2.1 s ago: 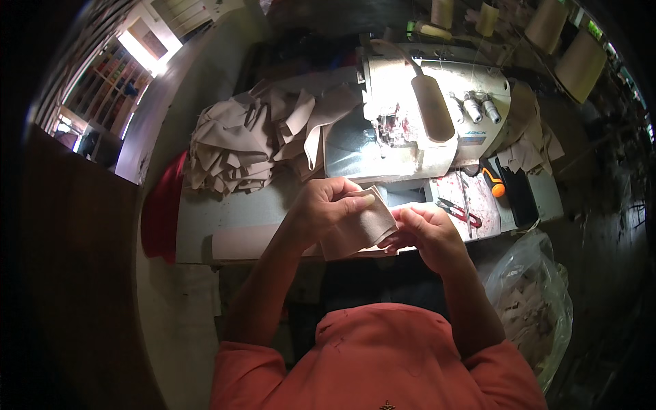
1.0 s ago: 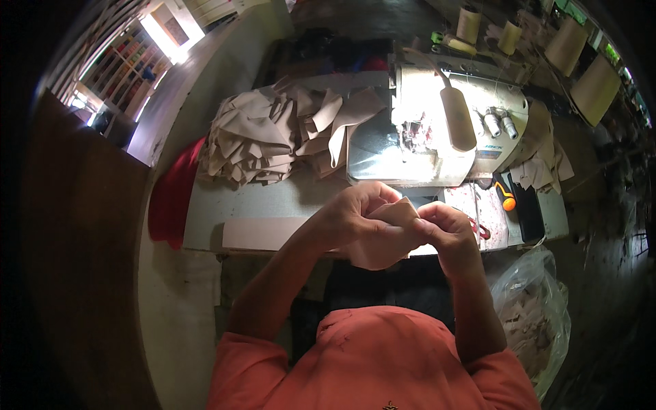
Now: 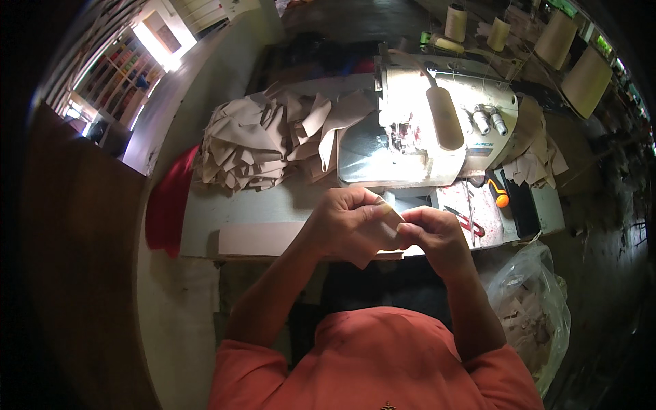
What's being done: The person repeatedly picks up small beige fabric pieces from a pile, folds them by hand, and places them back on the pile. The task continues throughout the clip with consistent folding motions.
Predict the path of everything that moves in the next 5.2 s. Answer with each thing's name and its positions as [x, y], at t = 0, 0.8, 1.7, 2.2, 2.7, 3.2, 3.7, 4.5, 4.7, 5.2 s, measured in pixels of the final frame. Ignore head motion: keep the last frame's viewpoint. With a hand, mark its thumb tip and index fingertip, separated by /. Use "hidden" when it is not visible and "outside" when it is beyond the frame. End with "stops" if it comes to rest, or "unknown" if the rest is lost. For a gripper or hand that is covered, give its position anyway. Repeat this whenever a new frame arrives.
beige fabric strip: [376, 232] [394, 233] [378, 183] [369, 154] [354, 111] [345, 114] stops
beige fabric strip: [272, 239] [272, 239] [272, 239] [272, 239] [272, 239] [303, 234] [280, 231] [380, 232] [380, 219] [380, 180]
left hand: [382, 208]/[383, 213] [395, 231]/[401, 220] [375, 165]/[379, 160] [374, 174]/[377, 164] [357, 129]/[358, 121] [390, 222]/[387, 220] [207, 233]/[219, 214] [386, 214]/[384, 207] [382, 198]/[378, 196] [376, 168]/[379, 156]
right hand: [402, 227]/[394, 223] [430, 224]/[421, 220] [398, 195]/[390, 185] [399, 192]/[392, 182] [439, 226]/[432, 218] [421, 232]/[420, 222] [407, 213]/[403, 215] [394, 234]/[385, 227] [396, 227]/[387, 223] [395, 196]/[389, 186]

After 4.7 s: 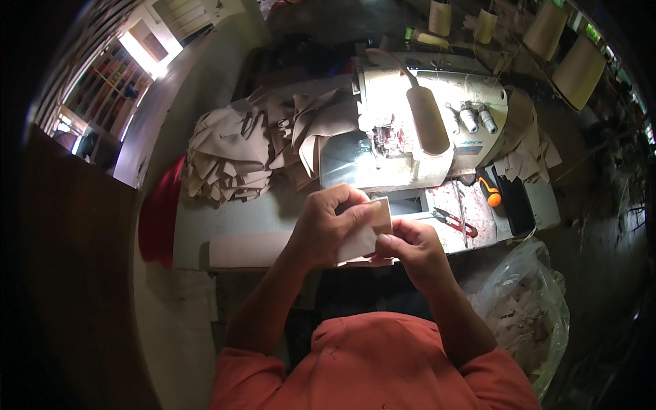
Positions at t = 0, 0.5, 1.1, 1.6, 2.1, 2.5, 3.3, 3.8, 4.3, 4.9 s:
beige fabric strip: [364, 232] [363, 191] [328, 115] [317, 134] [317, 134] [317, 134] [317, 134] [317, 134] [317, 134] hidden
beige fabric strip: [256, 250] [256, 250] [256, 250] [299, 249] [298, 246] [345, 241] [366, 225] [367, 200] [353, 163] [300, 131]
beige fabric strip: hidden hidden hidden hidden hidden [265, 251] [265, 251] [265, 251] [265, 251] [298, 249]
left hand: [367, 207]/[363, 204] [361, 175]/[364, 162] [328, 147]/[327, 139] [377, 230]/[372, 228] [281, 266]/[300, 251] [349, 249]/[327, 207] [367, 202]/[367, 202] [358, 187]/[363, 179] [357, 174]/[362, 163] [373, 229]/[369, 218]
right hand: [383, 236]/[374, 232] [382, 202]/[375, 192] [409, 221]/[402, 213] [421, 241]/[415, 232] [381, 228]/[380, 229] [376, 222]/[365, 224] [377, 225]/[376, 213] [380, 215]/[383, 207] [378, 198]/[371, 190] [431, 232]/[424, 224]

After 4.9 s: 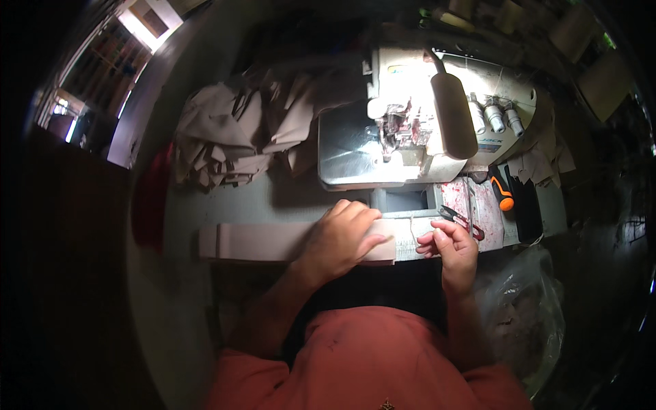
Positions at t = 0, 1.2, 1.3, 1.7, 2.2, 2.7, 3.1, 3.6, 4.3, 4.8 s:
beige fabric strip: [292, 242] [375, 237] [380, 238] [367, 237] [370, 190] [347, 131] [327, 111] [327, 111] hidden hidden
beige fabric strip: hidden [261, 249] [261, 249] [261, 249] [261, 249] [261, 249] [261, 249] [290, 244] [317, 242] [356, 247]
left hand: [376, 227]/[372, 214] [380, 271]/[366, 219] [385, 277]/[368, 221] [370, 214]/[364, 212] [367, 174]/[373, 165] [349, 157]/[361, 134] [365, 192]/[362, 177] [378, 227]/[376, 222] [295, 239]/[284, 205] [371, 226]/[371, 214]
right hand: [438, 234]/[430, 224] [386, 234]/[374, 234] [386, 236]/[374, 234] [379, 247]/[375, 242] [386, 204]/[387, 184] [397, 203]/[388, 190] [435, 229]/[427, 221] [401, 236]/[404, 220] [365, 223]/[359, 228] [377, 246]/[368, 234]

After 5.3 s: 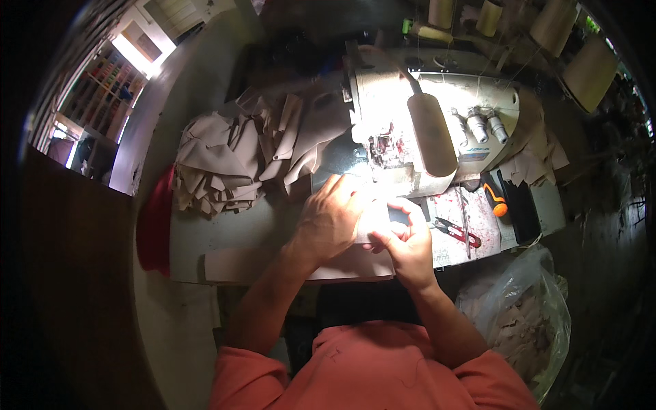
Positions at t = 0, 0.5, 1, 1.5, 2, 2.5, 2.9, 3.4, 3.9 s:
beige fabric strip: [369, 217] [346, 176] [326, 121] [311, 140] [311, 140] hidden hidden hidden hidden
beige fabric strip: [328, 266] [328, 266] [328, 266] [288, 267] [280, 270] [270, 276] [253, 268] [346, 260] [360, 214]
left hand: [365, 206]/[369, 197] [356, 201]/[361, 187] [330, 140]/[326, 124] [374, 243]/[372, 239] [373, 250]/[372, 245] [328, 292]/[357, 294] [181, 259]/[187, 240] [366, 264]/[344, 213] [363, 195]/[367, 187]
right hand: [377, 230]/[380, 213] [376, 210]/[371, 198] [423, 244]/[415, 236] [420, 248]/[415, 240] [382, 256]/[387, 257] [346, 251]/[343, 243] [374, 235]/[371, 238] [369, 257]/[359, 250] [375, 217]/[374, 211]

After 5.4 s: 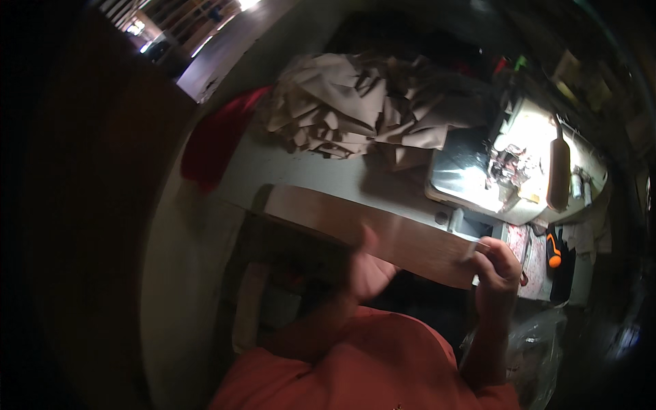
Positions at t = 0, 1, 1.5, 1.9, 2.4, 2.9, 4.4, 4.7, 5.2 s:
beige fabric strip: [379, 234] [461, 242] [467, 211] [461, 169] [458, 111] [440, 117] [440, 117] [440, 117] hidden
beige fabric strip: hidden [426, 243] [426, 243] [426, 243] [426, 243] [372, 226] [452, 243] [462, 207] [463, 201]
left hand: [366, 226]/[392, 215] [465, 218]/[461, 220] [465, 197]/[472, 190] [462, 199]/[474, 186] [455, 125]/[460, 114] [452, 244]/[452, 238] [467, 226]/[462, 220] [477, 196]/[476, 186] [471, 178]/[476, 174]
right hand: [475, 254]/[475, 249] [467, 253]/[462, 247] [471, 231]/[479, 216] [475, 212]/[472, 201] [491, 254]/[488, 246] [479, 260]/[479, 251] [462, 259]/[455, 246] [474, 224]/[473, 211] [475, 217]/[473, 205]

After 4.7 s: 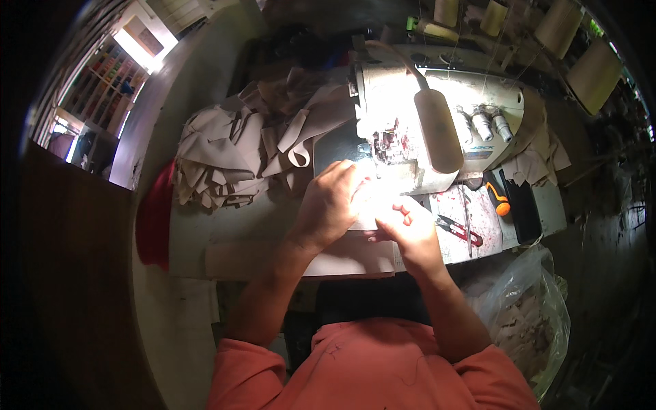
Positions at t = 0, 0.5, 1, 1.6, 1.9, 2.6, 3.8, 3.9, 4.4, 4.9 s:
beige fabric strip: [361, 208] [363, 199] [324, 140] [307, 131] [307, 131] hidden hidden hidden hidden hidden
beige fabric strip: [323, 260] [323, 260] [323, 260] [295, 258] [291, 260] [308, 256] [326, 256] [328, 256] [362, 276] [370, 262]
left hand: [371, 190]/[366, 181] [360, 175]/[363, 168] [348, 162]/[351, 151] [379, 238]/[370, 231] [376, 238]/[373, 235] [274, 242]/[260, 221] [316, 249]/[312, 231] [321, 248]/[317, 231] [374, 259]/[380, 241] [373, 241]/[370, 240]
right hand: [381, 219]/[379, 204] [382, 210]/[376, 198] [404, 219]/[397, 208] [421, 246]/[413, 238] [388, 249]/[392, 233] [374, 232]/[364, 231] [339, 260]/[352, 256] [340, 258]/[352, 256] [395, 258]/[390, 258] [381, 260]/[377, 255]

